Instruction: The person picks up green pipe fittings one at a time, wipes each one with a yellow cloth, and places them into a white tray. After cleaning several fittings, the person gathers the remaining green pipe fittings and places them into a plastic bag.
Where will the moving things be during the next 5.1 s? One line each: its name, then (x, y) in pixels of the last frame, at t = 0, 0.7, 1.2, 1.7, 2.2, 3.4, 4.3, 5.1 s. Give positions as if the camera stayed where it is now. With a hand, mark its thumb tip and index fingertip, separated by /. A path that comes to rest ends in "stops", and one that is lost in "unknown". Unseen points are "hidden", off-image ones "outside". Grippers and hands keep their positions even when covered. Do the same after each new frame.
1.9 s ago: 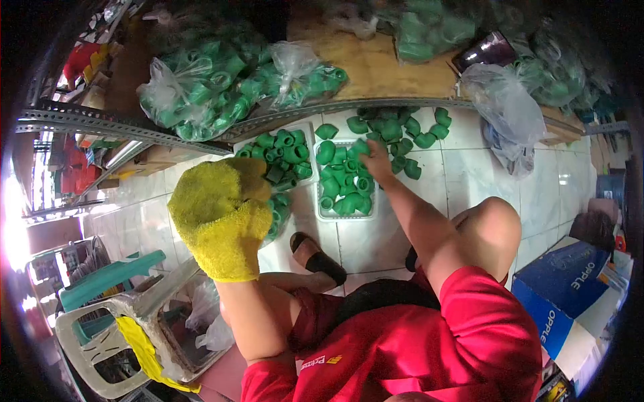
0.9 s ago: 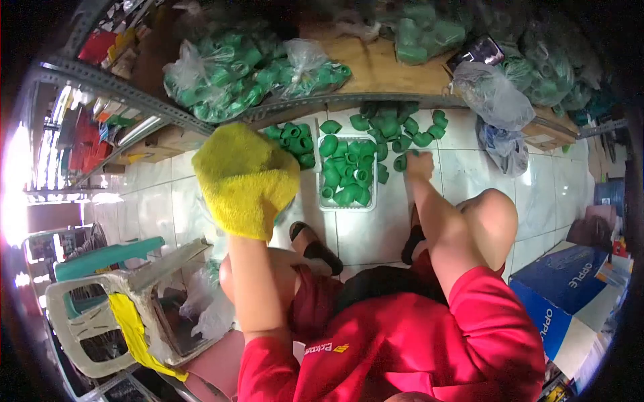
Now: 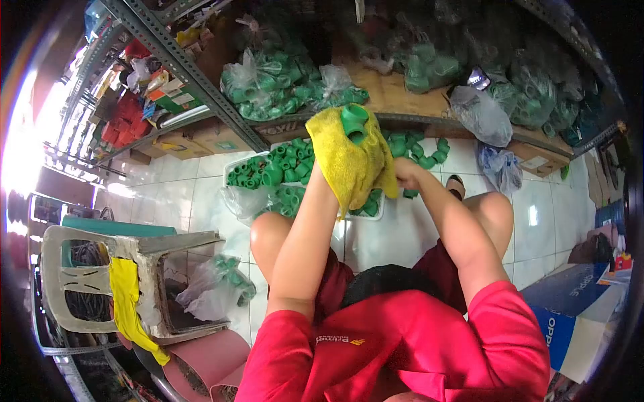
yellow cloth: (350, 159) (346, 137) (337, 158) (337, 148) (328, 155) (332, 136) (342, 159) (337, 142)
green pipe elbow fitting: (354, 122) (338, 125) (329, 127) (346, 119) (347, 138) (361, 127) (355, 143) (359, 116)
left hand: (363, 125)/(367, 124) (346, 123)/(355, 113) (324, 128)/(334, 123) (340, 126)/(351, 125) (337, 134)/(338, 130) (343, 132)/(344, 125) (336, 136)/(346, 130) (347, 135)/(349, 123)
right hand: (377, 161)/(372, 169) (360, 127)/(359, 116) (380, 124)/(383, 108) (360, 134)/(354, 117) (359, 131)/(360, 113) (358, 144)/(359, 117) (360, 154)/(349, 132) (366, 136)/(366, 103)

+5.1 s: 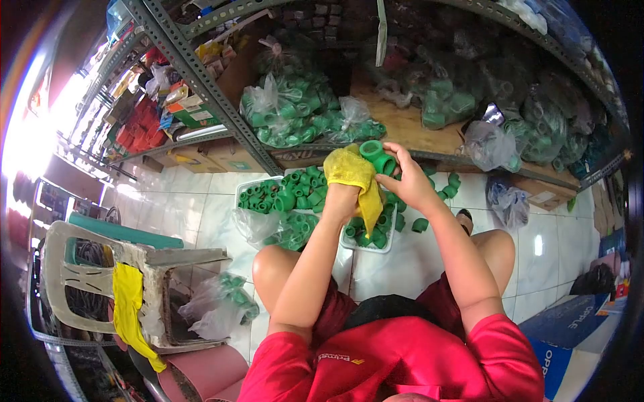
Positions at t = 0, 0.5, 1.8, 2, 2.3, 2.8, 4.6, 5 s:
yellow cloth: (354, 181) (354, 195) (361, 191) (360, 199) (364, 176) (358, 174) (363, 184) (364, 186)
green pipe elbow fitting: (378, 159) (374, 182) (355, 168) (353, 170) (340, 162) hidden hidden hidden
left hand: (365, 175)/(367, 162) (352, 174)/(355, 162) (344, 163)/(351, 156) (344, 164)/(351, 157) (316, 150)/(331, 145) (358, 178)/(353, 166) stops
right hand: (383, 178)/(385, 145) (376, 195)/(370, 165) (403, 171)/(400, 168) (396, 193)/(385, 199) (420, 153)/(403, 147) (368, 179)/(364, 167) (385, 175)/(368, 167) (377, 177)/(371, 170)

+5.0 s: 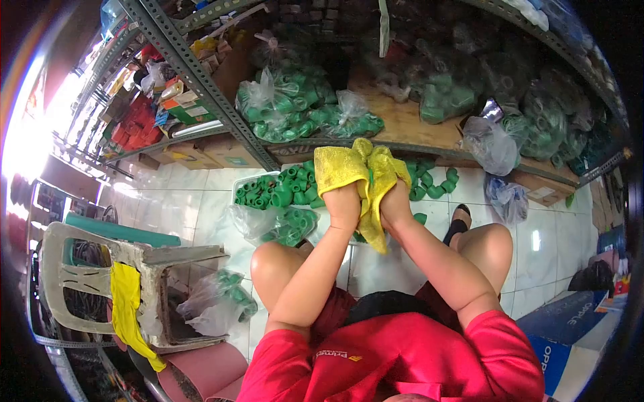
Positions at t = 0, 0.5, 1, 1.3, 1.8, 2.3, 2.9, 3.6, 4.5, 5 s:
yellow cloth: (362, 181) (364, 185) (364, 183) (366, 184) (370, 170) (365, 180) (366, 182) (392, 180) (383, 178) (439, 190)
green pipe elbow fitting: hidden (346, 179) (346, 175) (351, 166) (360, 149) (375, 154) (368, 163) (414, 143) (368, 135) hidden
left hand: (354, 174)/(350, 162) (326, 156)/(348, 150) (324, 159)/(343, 154) (349, 174)/(350, 164) (347, 168)/(348, 161) (367, 177)/(362, 159) (351, 170)/(353, 159) (349, 189)/(348, 186) (342, 155)/(345, 153) (314, 171)/(314, 171)
right hand: (375, 171)/(369, 165) (365, 183)/(364, 172) (355, 201)/(353, 180) (368, 180)/(365, 171) (368, 185)/(369, 167) (382, 180)/(375, 164) (366, 189)/(365, 169) (440, 141)/(411, 137) (371, 190)/(369, 169) (466, 144)/(456, 135)

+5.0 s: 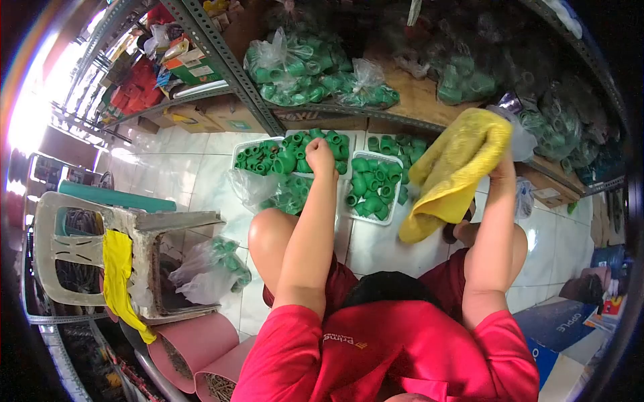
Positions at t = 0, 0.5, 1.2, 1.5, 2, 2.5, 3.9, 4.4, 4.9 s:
yellow cloth: (455, 171) hidden hidden hidden hidden (406, 169) (377, 197) (392, 184) (395, 172)
green pipe elbow fitting: hidden hidden hidden (384, 143) (409, 117) (354, 134) (367, 146) (376, 141) (370, 148)
left hand: (323, 138)/(322, 138) (350, 172)/(345, 167) (384, 148)/(373, 144) (385, 146)/(377, 137) (395, 114)/(408, 113) (323, 126)/(357, 123) (360, 123)/(367, 124) (366, 137)/(367, 129) (361, 138)/(362, 139)

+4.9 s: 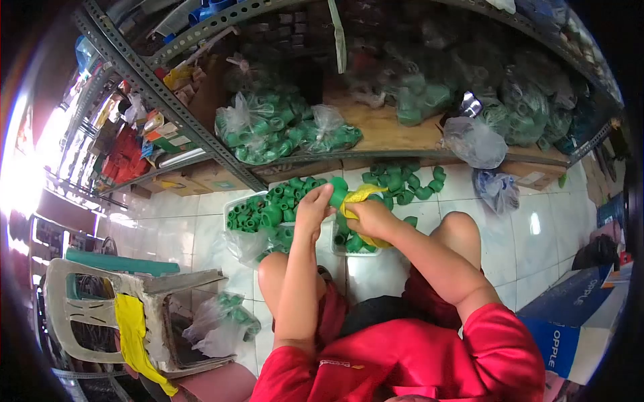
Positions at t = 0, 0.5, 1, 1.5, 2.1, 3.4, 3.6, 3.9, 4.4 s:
yellow cloth: (364, 209) (351, 232) (366, 217) (362, 206) (352, 213) (357, 227) (368, 208) (352, 237) (364, 208)
green pipe elbow fitting: (337, 192) (334, 185) (343, 188) (324, 191) (330, 193) (333, 184) (331, 201) (330, 192) (326, 188)
left hand: (326, 186)/(330, 185) (312, 180)/(327, 178) (335, 194)/(339, 174) (304, 182)/(317, 180) (314, 184)/(320, 176) (310, 182)/(321, 176) (319, 183)/(328, 185) (323, 184)/(323, 167) (331, 200)/(321, 174)
right hand: (351, 221)/(350, 211) (351, 211)/(344, 201) (359, 200)/(348, 194) (353, 201)/(349, 190) (343, 229)/(338, 216) (348, 211)/(342, 201) (347, 224)/(342, 211) (346, 215)/(334, 209) (340, 219)/(336, 209)

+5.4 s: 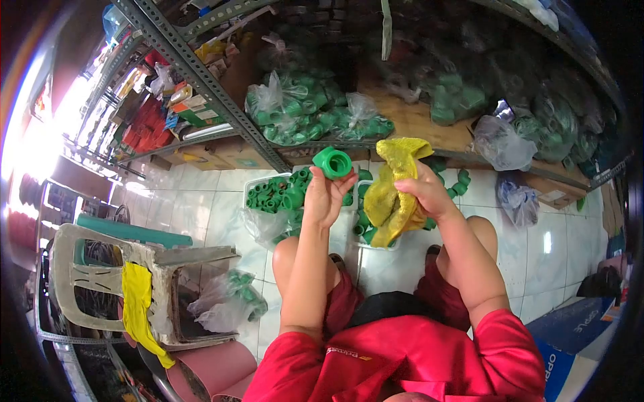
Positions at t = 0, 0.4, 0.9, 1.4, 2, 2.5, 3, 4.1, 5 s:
yellow cloth: (396, 191) (389, 205) (390, 204) (419, 144) (401, 130) (412, 116) stops
green pipe elbow fitting: (332, 163) (357, 168) (364, 181) (318, 176) (355, 178) (363, 178) (420, 143) (331, 249) (305, 227)
clear plastic bag of green fittings: (271, 225) (271, 225) (271, 225) (271, 225) (271, 225) (271, 225) (287, 229) (320, 241) (308, 246)
left hand: (312, 168)/(335, 156) (344, 169)/(350, 154) (357, 177)/(360, 161) (306, 170)/(309, 166) (351, 171)/(346, 167) (352, 175)/(347, 169) (249, 215)/(235, 218) (298, 227)/(303, 225) (279, 247)/(287, 244)
right hand: (398, 185)/(386, 166) (375, 204)/(368, 188) (380, 203)/(374, 188) (412, 110)/(417, 92) (388, 144)/(400, 138) (369, 153)/(365, 162) (424, 128)/(417, 134) (333, 260)/(312, 237) (298, 220)/(288, 232)

